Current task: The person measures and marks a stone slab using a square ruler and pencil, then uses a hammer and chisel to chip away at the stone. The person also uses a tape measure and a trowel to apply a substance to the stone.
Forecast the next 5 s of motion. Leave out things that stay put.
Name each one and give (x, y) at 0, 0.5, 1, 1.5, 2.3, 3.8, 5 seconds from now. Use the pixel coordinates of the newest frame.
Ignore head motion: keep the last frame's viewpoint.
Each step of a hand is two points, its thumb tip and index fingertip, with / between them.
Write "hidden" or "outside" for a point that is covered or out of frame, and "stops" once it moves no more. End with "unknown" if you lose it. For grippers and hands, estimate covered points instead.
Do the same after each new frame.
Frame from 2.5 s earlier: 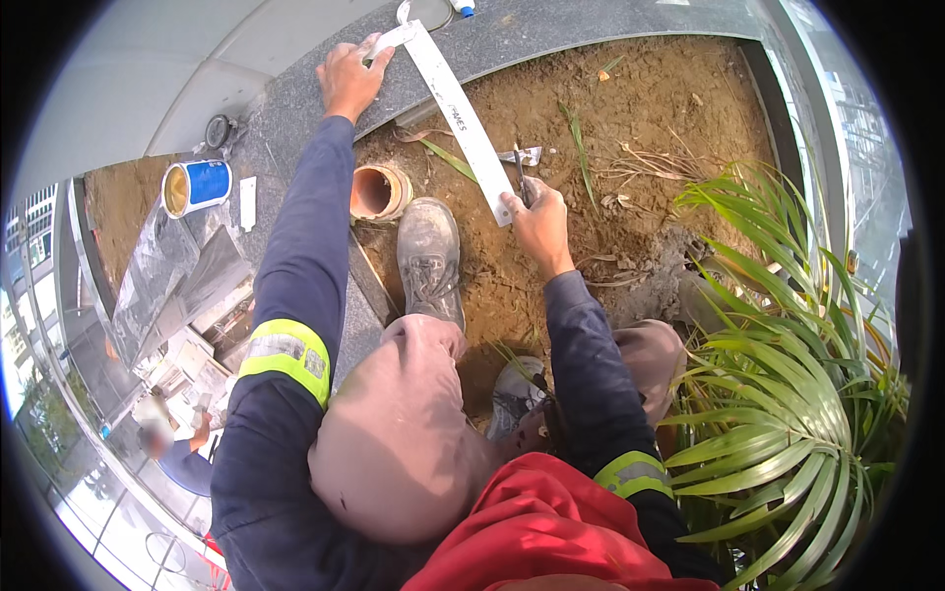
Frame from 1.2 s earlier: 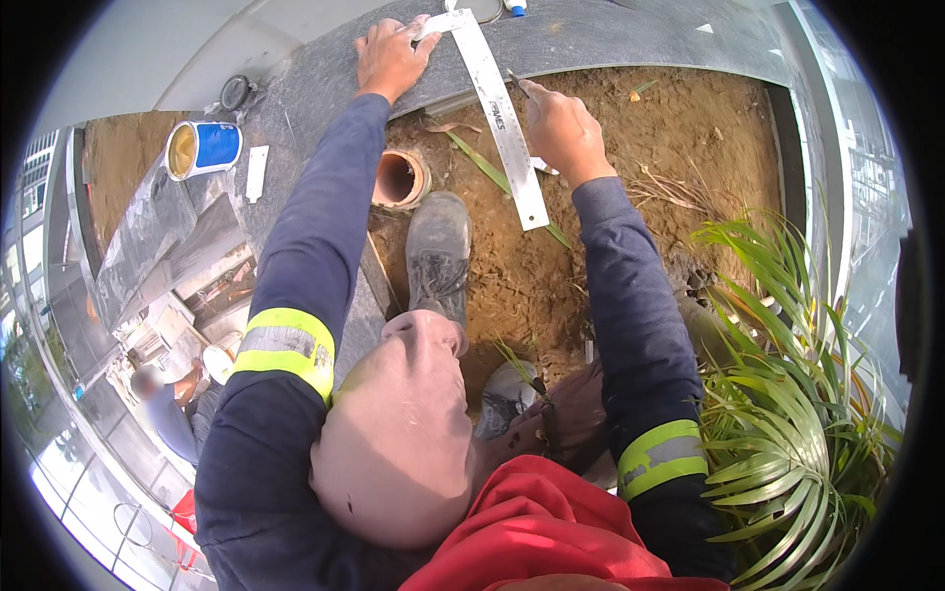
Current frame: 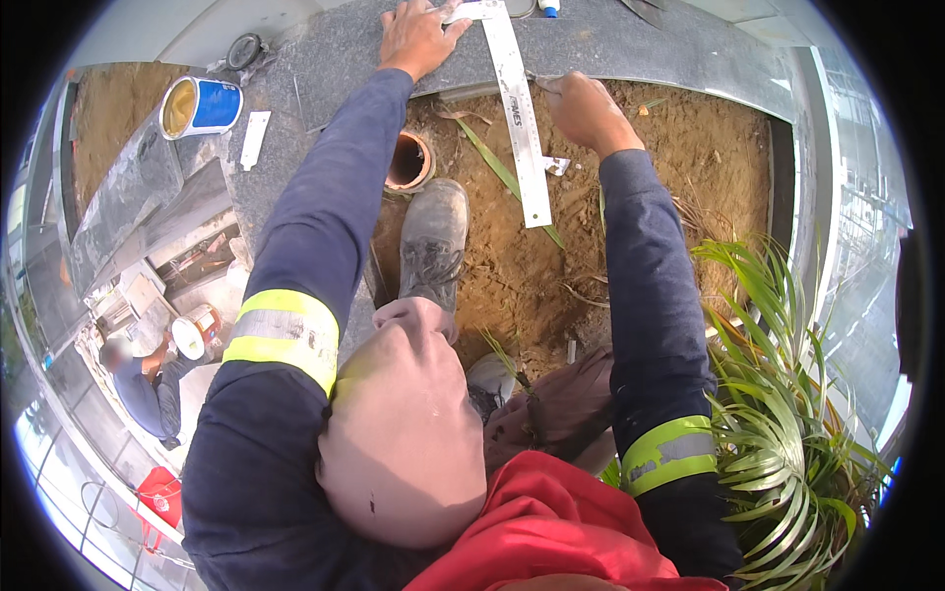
white L-shaped square ruler: (515, 103) (521, 104) (517, 102) (457, 65) (324, 275) (314, 306) (322, 286)
dark pencil: (543, 83) (539, 48) (571, 144) (661, 167) (610, 128) (549, 107) (605, 99)
left hand: (465, 20)/(452, 2) (471, 20)/(459, 3) (464, 22)/(452, 4) (354, 29)/outside (306, 337)/(306, 332) (359, 336)/(308, 316) (358, 336)/(311, 299)
right hand: (558, 93)/(549, 82) (556, 64)/(550, 59) (587, 146)/(582, 142) (658, 196)/(663, 172) (614, 152)/(621, 127) (559, 126)/(561, 107) (601, 130)/(607, 113)

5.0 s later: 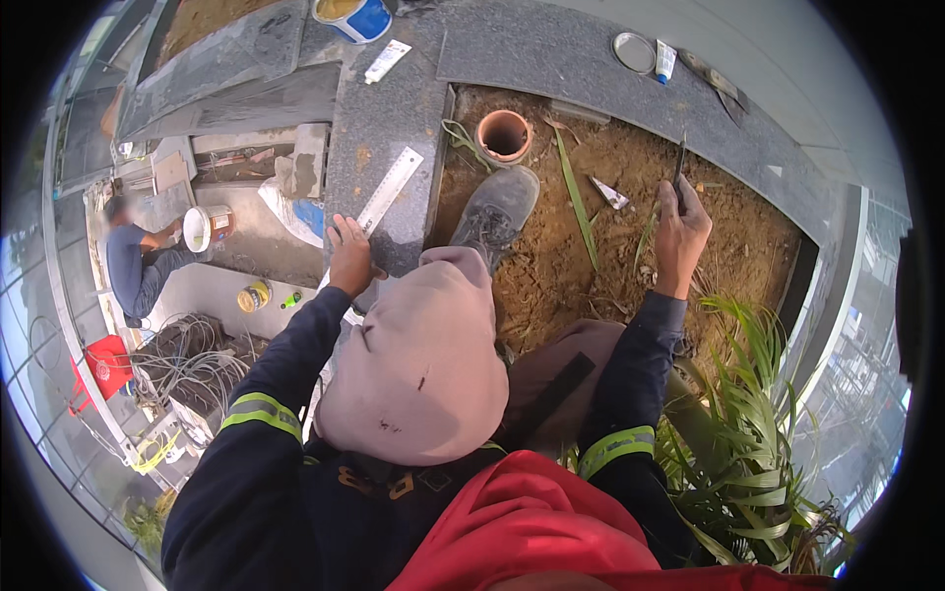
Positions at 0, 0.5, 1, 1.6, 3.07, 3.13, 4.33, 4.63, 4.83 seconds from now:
dark pencil: (679, 164) (685, 203) (694, 222) (660, 228) (691, 236) (696, 245) (700, 275) (691, 271) (690, 268)
left hand: (373, 274)/(349, 220) (373, 277)/(342, 222) (362, 273)/(338, 221) (369, 264)/(341, 216) (357, 270)/(332, 220) (357, 268)/(331, 218) (579, 182)/(587, 151) (617, 161)/(618, 118) (583, 138)/(570, 96)
right hand: (668, 185)/(676, 176) (663, 200)/(662, 195) (674, 218)/(672, 208) (648, 229)/(651, 217) (670, 227)/(675, 217) (679, 237)/(684, 229) (684, 276)/(691, 267) (673, 272)/(681, 265) (673, 271)/(682, 261)

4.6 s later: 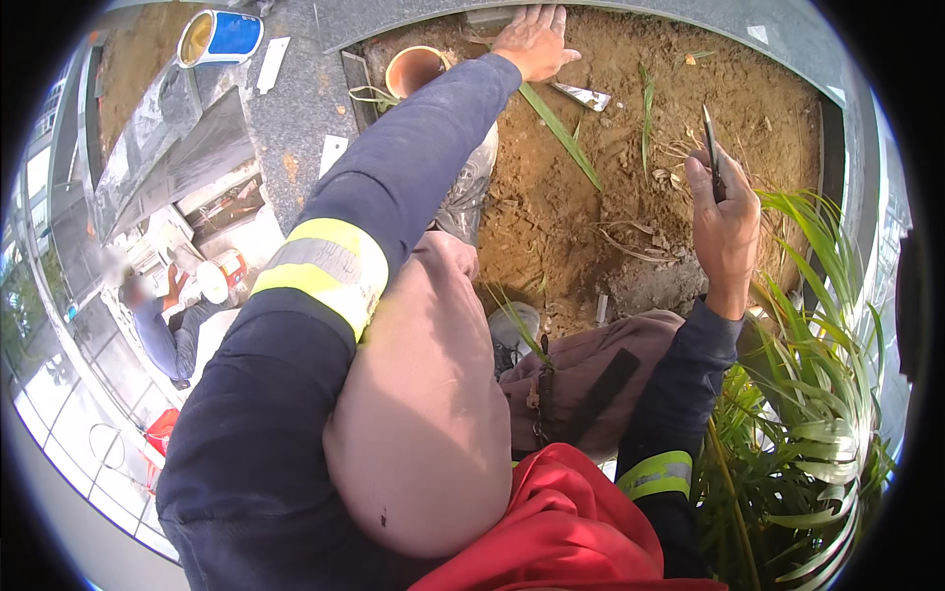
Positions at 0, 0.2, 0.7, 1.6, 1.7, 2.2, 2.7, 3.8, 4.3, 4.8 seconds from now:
dark pencil: (713, 154) (710, 150) (708, 147) (703, 147) (719, 154) (679, 78) (484, 38) (294, 59) (752, 37) hidden
left hand: (575, 52)/(553, 6) (525, 43)/(487, 6) (551, 39)/(510, 2) (598, 78)/(604, 57) (618, 84)/(622, 65) (364, 137)/(337, 115) (333, 176)/(284, 172) (436, 95)/(497, 177) (110, 225)/(221, 197) (54, 253)/(142, 224)
right hand: (690, 161)/(698, 148) (690, 160)/(697, 144) (690, 158)/(695, 147) (687, 156)/(691, 148) (696, 158)/(699, 151) (658, 97)/(660, 87) (474, 57)/(478, 46) (268, 131)/(258, 226) (772, 318)/(756, 327) unknown

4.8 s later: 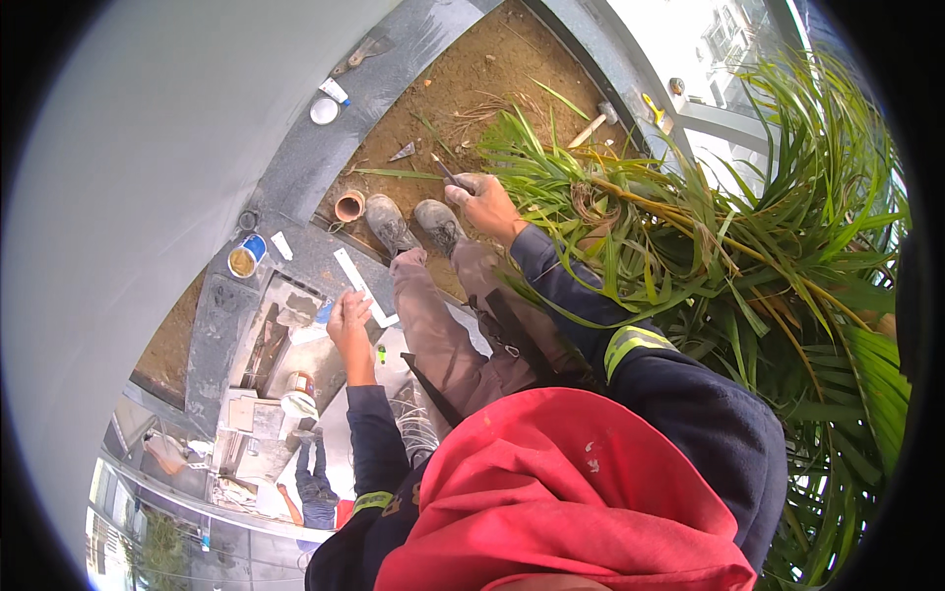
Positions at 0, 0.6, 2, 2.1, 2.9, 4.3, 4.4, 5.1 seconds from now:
dark pencil: (449, 174) (585, 67) (643, 91) (647, 93) (585, 136) (600, 149) (590, 144) (567, 134)
grey and yellow tape measure: (676, 87) (676, 87) (676, 87) (676, 87) hidden outside outside (349, 73)
left hand: (343, 299)/(348, 292) (371, 75)/(363, 68) (628, 19)/(629, 19) (632, 22)/(633, 21) (663, 76)/(671, 85) outside outside (274, 77)/(311, 74)
right hand: (448, 189)/(449, 193) (566, 67)/(557, 71) (643, 90)/(643, 95) (646, 91)/(647, 97) (593, 131)/(577, 136) (599, 144)/(596, 146) (588, 137)/(586, 141) (560, 131)/(561, 130)

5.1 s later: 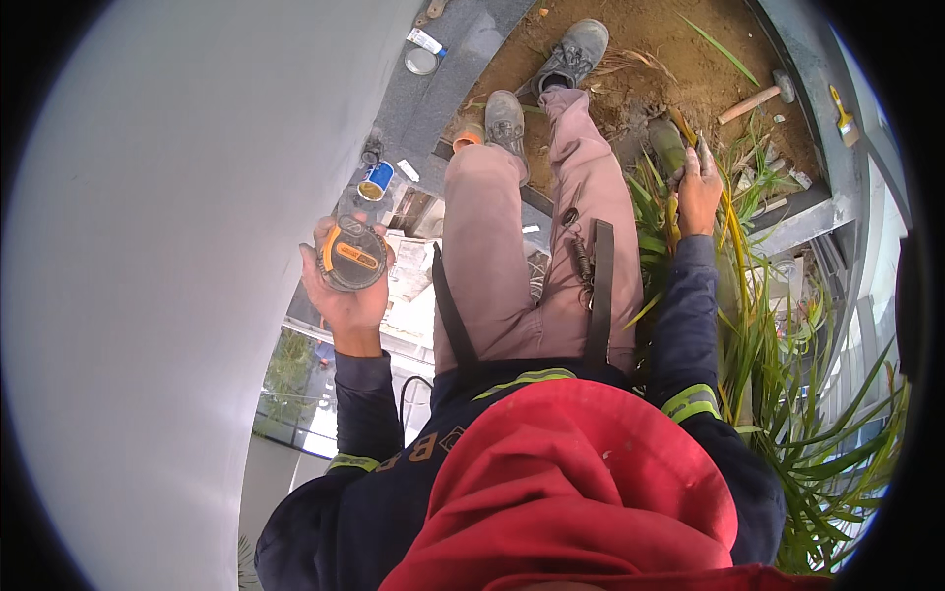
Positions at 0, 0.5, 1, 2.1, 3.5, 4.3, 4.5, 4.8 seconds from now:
dark pencil: (700, 152) (672, 122) (665, 126) (516, 196) (583, 13) (606, 57) (558, 46) (527, 81)
grey and yellow tape measure: (353, 254) (403, 283) (439, 302) (438, 236) (419, 160) (420, 168) (428, 198) (461, 198)
left hand: (298, 249)/(328, 222) (374, 274)/(403, 248) (430, 296)/(441, 280) (450, 235)/(444, 229) (405, 136)/(399, 135) (409, 150)/(398, 146) (421, 175)/(412, 178) (442, 187)/(447, 179)
right hand: (689, 150)/(696, 137) (660, 126)/(668, 105) (654, 131)/(658, 110) (512, 208)/(508, 197) (571, 18)/(577, 1) (562, 35)/(568, 34) (550, 56)/(551, 46) (531, 83)/(524, 75)

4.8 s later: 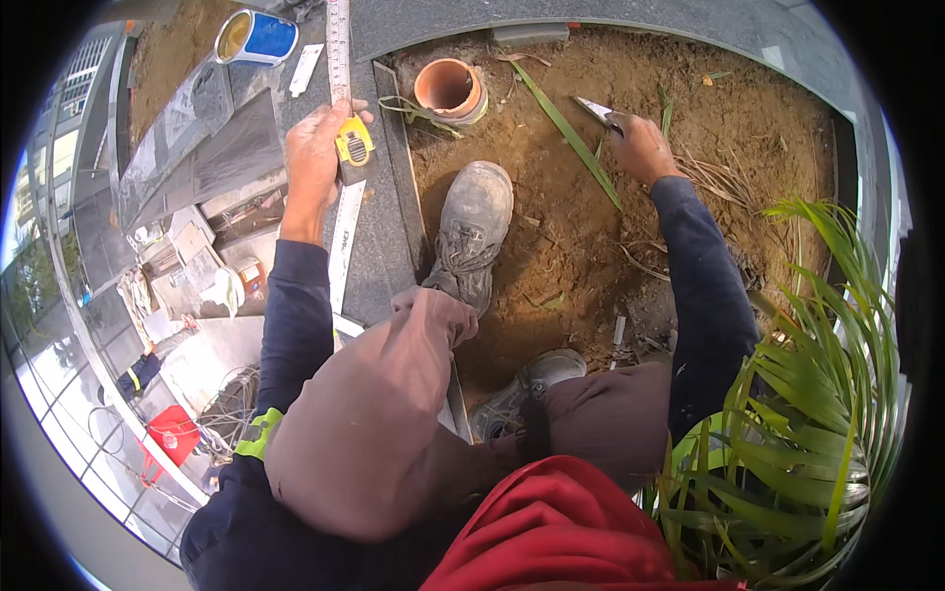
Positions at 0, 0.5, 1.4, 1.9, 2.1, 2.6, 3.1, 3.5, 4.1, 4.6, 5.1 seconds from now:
dark pencil: (610, 124) (544, 106) (519, 125) (463, 128) (421, 112) (404, 143) outside outside (410, 118) (377, 125) (376, 148)
grey and yellow tape measure: (353, 148) (369, 197) (354, 231) (345, 250) (345, 250) (345, 250) (345, 250) (345, 250) (345, 250) (345, 250) hidden
putty knife with wooden handle: hidden hidden outside outside outside outside (607, 12) (508, 74) (473, 178) (520, 87) (516, 85)
left hand: (342, 102)/(362, 107) (345, 163)/(369, 160) (390, 229)/(373, 212) (452, 156)/(455, 143) (403, 160)/(401, 153) (376, 186)/(373, 178) (426, 20)/(422, 12) (445, 36)/(434, 28) (424, 144)/(430, 146) (392, 140)/(398, 158) (390, 159)/(397, 173)
right hand: (617, 129)/(611, 115) (533, 108)/(538, 103) (499, 100)/(494, 105) (454, 135)/(452, 140) outside outside (659, 86)/(638, 51) (595, 132)/(566, 90) (508, 215)/(509, 167) (541, 97)/(540, 98) (532, 89)/(520, 95)

